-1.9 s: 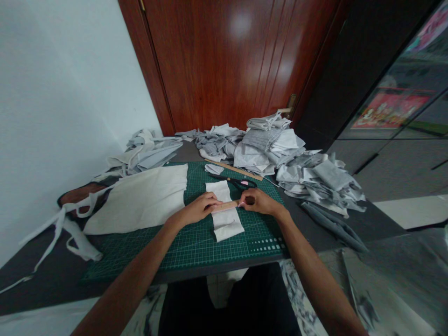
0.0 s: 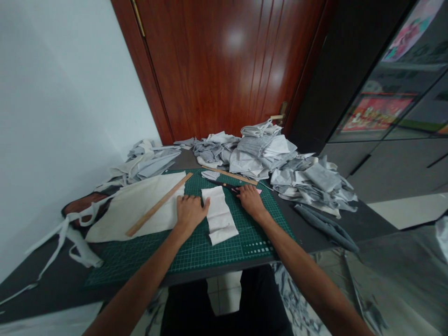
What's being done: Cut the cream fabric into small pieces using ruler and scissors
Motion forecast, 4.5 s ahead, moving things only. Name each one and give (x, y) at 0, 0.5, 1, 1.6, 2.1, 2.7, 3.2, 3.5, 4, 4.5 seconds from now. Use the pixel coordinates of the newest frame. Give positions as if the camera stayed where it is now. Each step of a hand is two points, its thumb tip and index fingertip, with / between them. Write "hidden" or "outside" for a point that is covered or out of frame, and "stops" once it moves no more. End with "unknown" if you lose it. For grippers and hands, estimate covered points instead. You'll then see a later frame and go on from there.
black scissors: (230, 187) (240, 183) (249, 173) (236, 181) (233, 203) (232, 207) (231, 210) (230, 212) stops
cream fabric piece: (219, 215) (217, 213) (201, 212) (196, 206) (182, 202) (186, 210) (188, 214) stops
left hand: (209, 199)/(201, 208) (213, 202)/(209, 206) (199, 187)/(202, 184) (201, 193)/(199, 177) (188, 191)/(178, 168) (193, 200)/(191, 173) (196, 204)/(199, 179) (198, 204)/(201, 180) (199, 206)/(204, 182) (200, 207)/(205, 183)
right hand: (238, 194)/(237, 191) (244, 186)/(241, 184) (237, 189)/(242, 186) (237, 190)/(243, 199) (233, 216)/(237, 210) (241, 222)/(246, 218) (244, 223)/(252, 222) (243, 224)/(252, 223) stops

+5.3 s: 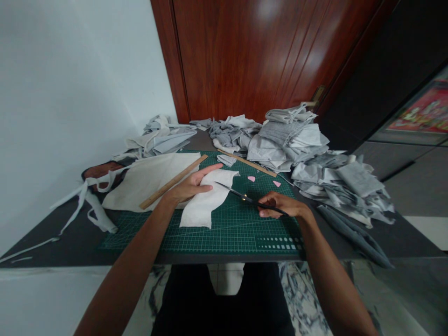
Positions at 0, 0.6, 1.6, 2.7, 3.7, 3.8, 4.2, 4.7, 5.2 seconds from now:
cream fabric piece: (206, 198) (205, 198) (204, 197) (204, 194) (204, 191) (205, 191) (205, 194) (210, 198) (215, 199)

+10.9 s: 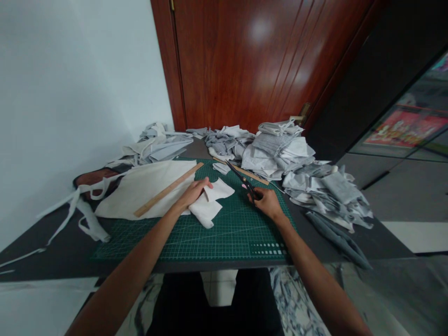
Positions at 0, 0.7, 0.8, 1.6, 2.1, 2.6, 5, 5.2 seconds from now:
black scissors: (244, 182) (244, 177) (243, 175) (244, 168) (247, 172) (233, 171) (241, 185) (245, 181)
cream fabric piece: (219, 190) (223, 189) (223, 189) (228, 196) (229, 198) stops
cream fabric offcut: (205, 211) (220, 216) stops
left hand: (213, 181)/(214, 189) (214, 195)/(218, 180) (214, 194)/(218, 179) (218, 202)/(218, 185) (220, 199)/(222, 187) (224, 206)/(226, 192) (268, 243)/(293, 294) (250, 233)/(258, 238)
right hand: (248, 196)/(254, 200) (243, 188)/(247, 192) (243, 187)/(246, 190) (238, 193)/(241, 197) (239, 195)/(240, 196) (238, 206)/(238, 206) (249, 198)/(250, 199) (251, 197)/(252, 197)

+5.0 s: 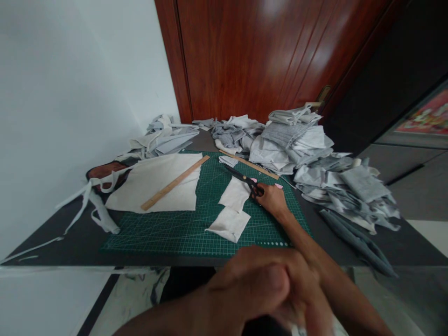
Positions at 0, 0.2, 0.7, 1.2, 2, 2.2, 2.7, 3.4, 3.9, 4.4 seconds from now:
black scissors: (247, 181) (250, 177) (259, 173) (262, 168) stops
cream fabric piece: (235, 194) (235, 194) (234, 187) (238, 182) (250, 209) (249, 211) (249, 211) (243, 202) (240, 199) (239, 200)
left hand: (278, 258)/(306, 315) (256, 232)/(264, 237) (217, 213)/(228, 206) (229, 184)/(228, 176) (245, 207)/(242, 211) (244, 208)/(248, 206) (243, 209)/(255, 212) (235, 198)/(248, 198) (235, 197)/(244, 195) (228, 189)/(225, 184)
right hand: (256, 192)/(257, 193) (258, 191)/(259, 191) (267, 187)/(268, 188) (272, 182)/(272, 179) (272, 182)/(270, 177) (272, 182)/(270, 178) (248, 176)/(246, 176) (255, 177)/(252, 179) (255, 179)/(255, 177) (259, 176)/(257, 169)

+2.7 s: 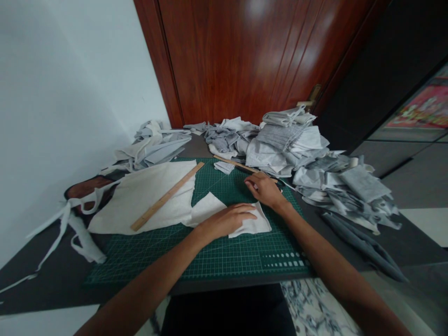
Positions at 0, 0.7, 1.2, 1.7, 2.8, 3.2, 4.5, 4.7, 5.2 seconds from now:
wooden ruler: (168, 195) (168, 195) (168, 195) (168, 195) (168, 196) (168, 197) (226, 198) (226, 198) (227, 207)
cream fabric piece: (250, 220) (243, 211) stops
cream fabric offcut: (205, 210) (205, 210) (205, 210) (205, 210) (205, 210) (205, 210) (205, 210) (208, 207) (190, 233)
pink tailor's chalk: (255, 187) (255, 187) (255, 187) (255, 187) (255, 187) (256, 188) (247, 196) (246, 199) (246, 201)
left hand: (244, 220)/(257, 222) (235, 208)/(248, 206) (235, 207)/(244, 204) (226, 198)/(223, 193) (190, 185)/(180, 184) (184, 185)/(182, 182) (209, 215)/(202, 198) (201, 224)/(199, 221) (167, 225)/(167, 230)
right hand: (247, 183)/(244, 183) (254, 184)/(251, 185) (254, 186)/(254, 183) (258, 182)/(255, 174) (264, 180)/(264, 174) (254, 186)/(253, 183) (239, 197)/(241, 198) (238, 202)/(240, 201) (239, 204)/(239, 202)

